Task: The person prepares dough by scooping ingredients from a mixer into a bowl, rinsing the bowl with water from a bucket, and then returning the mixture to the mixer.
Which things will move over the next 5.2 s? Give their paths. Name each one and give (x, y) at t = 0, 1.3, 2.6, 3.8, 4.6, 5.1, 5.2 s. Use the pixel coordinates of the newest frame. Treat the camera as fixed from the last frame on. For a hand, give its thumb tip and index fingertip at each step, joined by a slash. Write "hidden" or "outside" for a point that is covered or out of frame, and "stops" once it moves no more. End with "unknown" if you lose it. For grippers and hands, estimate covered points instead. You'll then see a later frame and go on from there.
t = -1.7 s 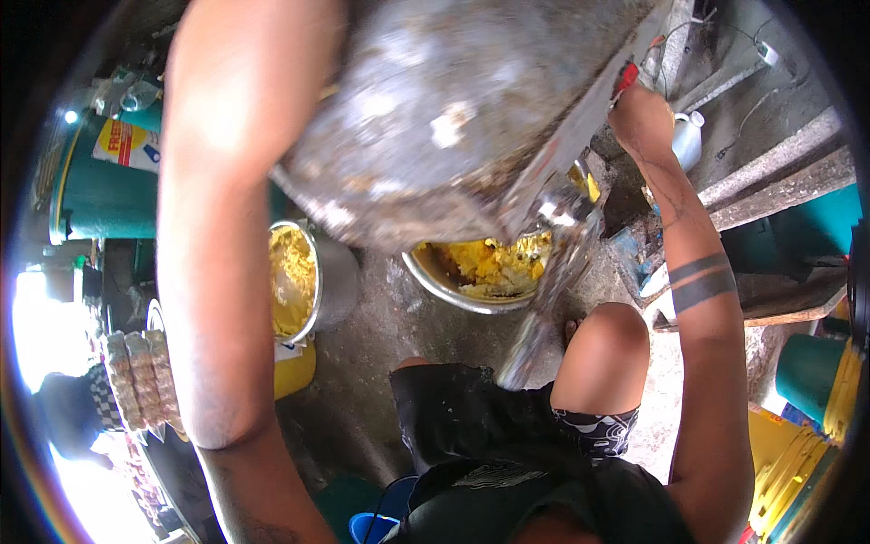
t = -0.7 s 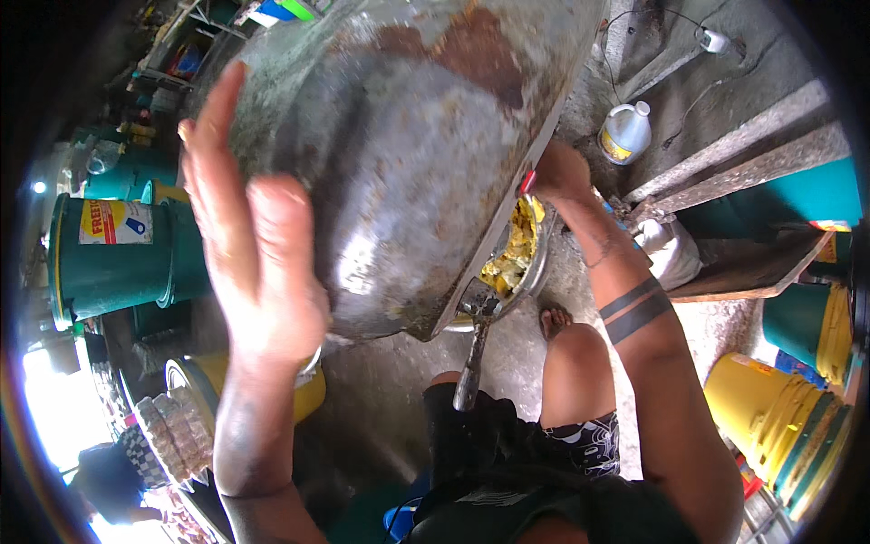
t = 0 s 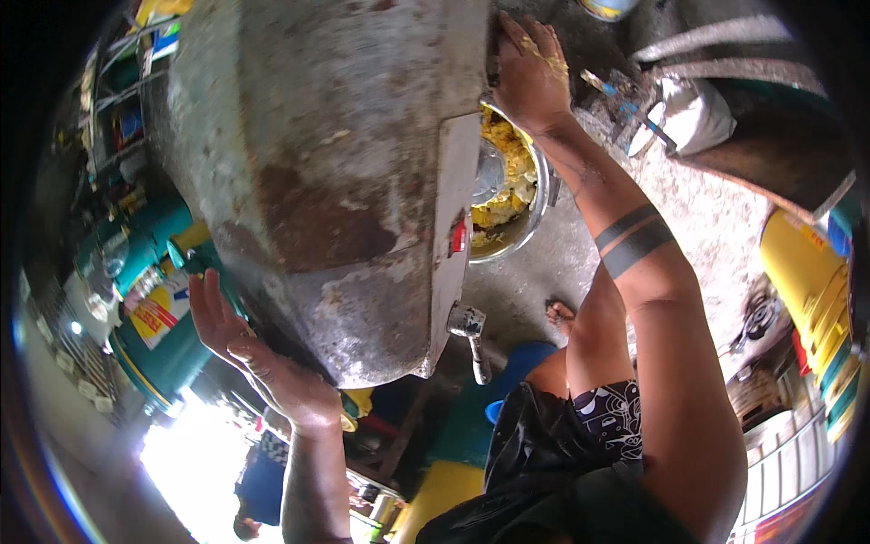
metal mixer crank wheel: (492, 65) (478, 42) (490, 68) hidden (493, 52) stops
left hand: (227, 352)/(195, 283) (235, 339)/(206, 261) (273, 349)/(213, 279) (245, 339)/(223, 264) (232, 340)/(217, 269) (246, 331)/(226, 263) (236, 336)/(218, 261)
right hand: (497, 63)/(497, 26) (498, 25)/(489, 9) (504, 68)/(505, 69) (504, 46)/(504, 9) (503, 29)/(502, 27) (511, 48)/(508, 32) (508, 48)/(504, 32)

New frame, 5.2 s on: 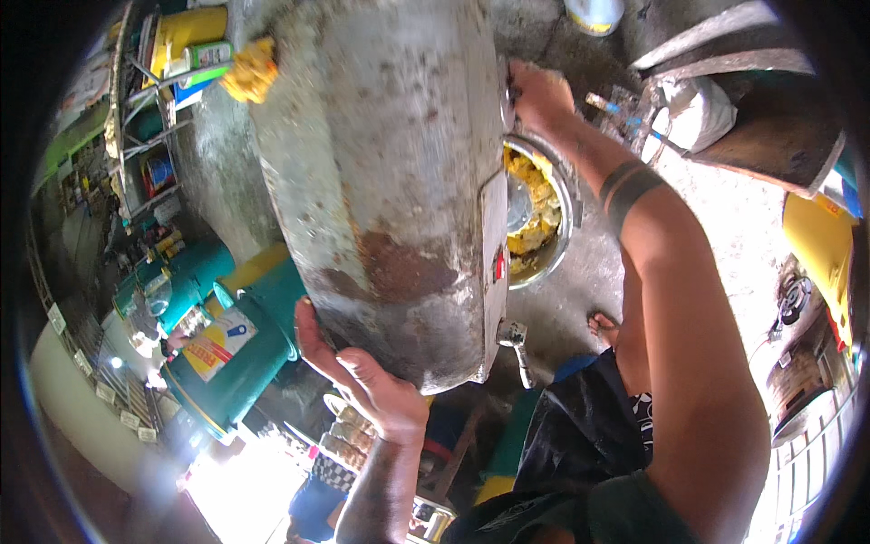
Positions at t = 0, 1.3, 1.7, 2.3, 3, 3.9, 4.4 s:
metal mixer crank wheel: (507, 95) (519, 152) (482, 154) (511, 141) (512, 89) (541, 125) (505, 114)
left hand: (337, 357)/(303, 300) (348, 346)/(305, 299) (352, 342)/(309, 299) (345, 353)/(301, 301) (348, 359)/(300, 308) (339, 344)/(309, 289) (341, 365)/(312, 299)
right hand: (518, 86)/(512, 70) (533, 135)/(529, 130) (526, 121)/(526, 107) (506, 99)/(501, 68) (510, 68)/(511, 63) (532, 76)/(529, 66) (522, 88)/(514, 66)

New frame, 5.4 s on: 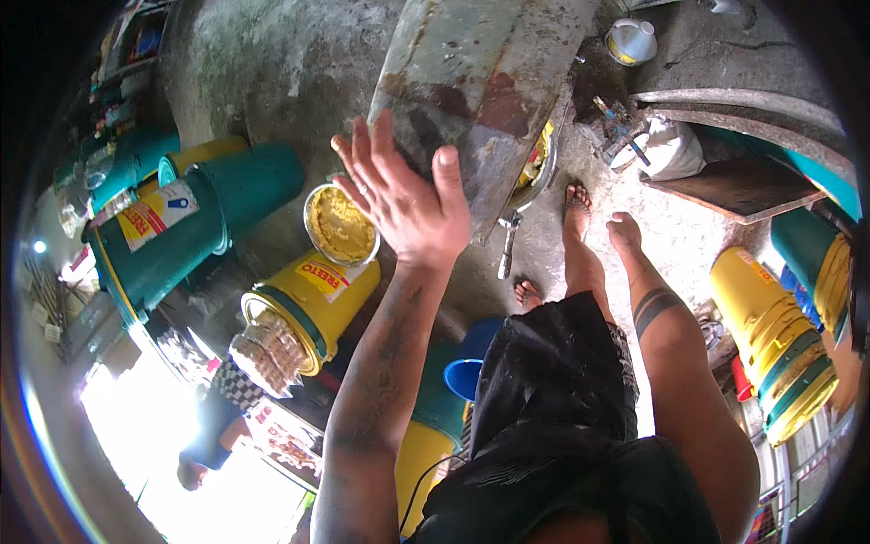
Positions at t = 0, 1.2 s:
left hand: (456, 148)/(379, 115) (434, 152)/(385, 112)
right hand: (607, 223)/(615, 214) (554, 65)/(550, 50)

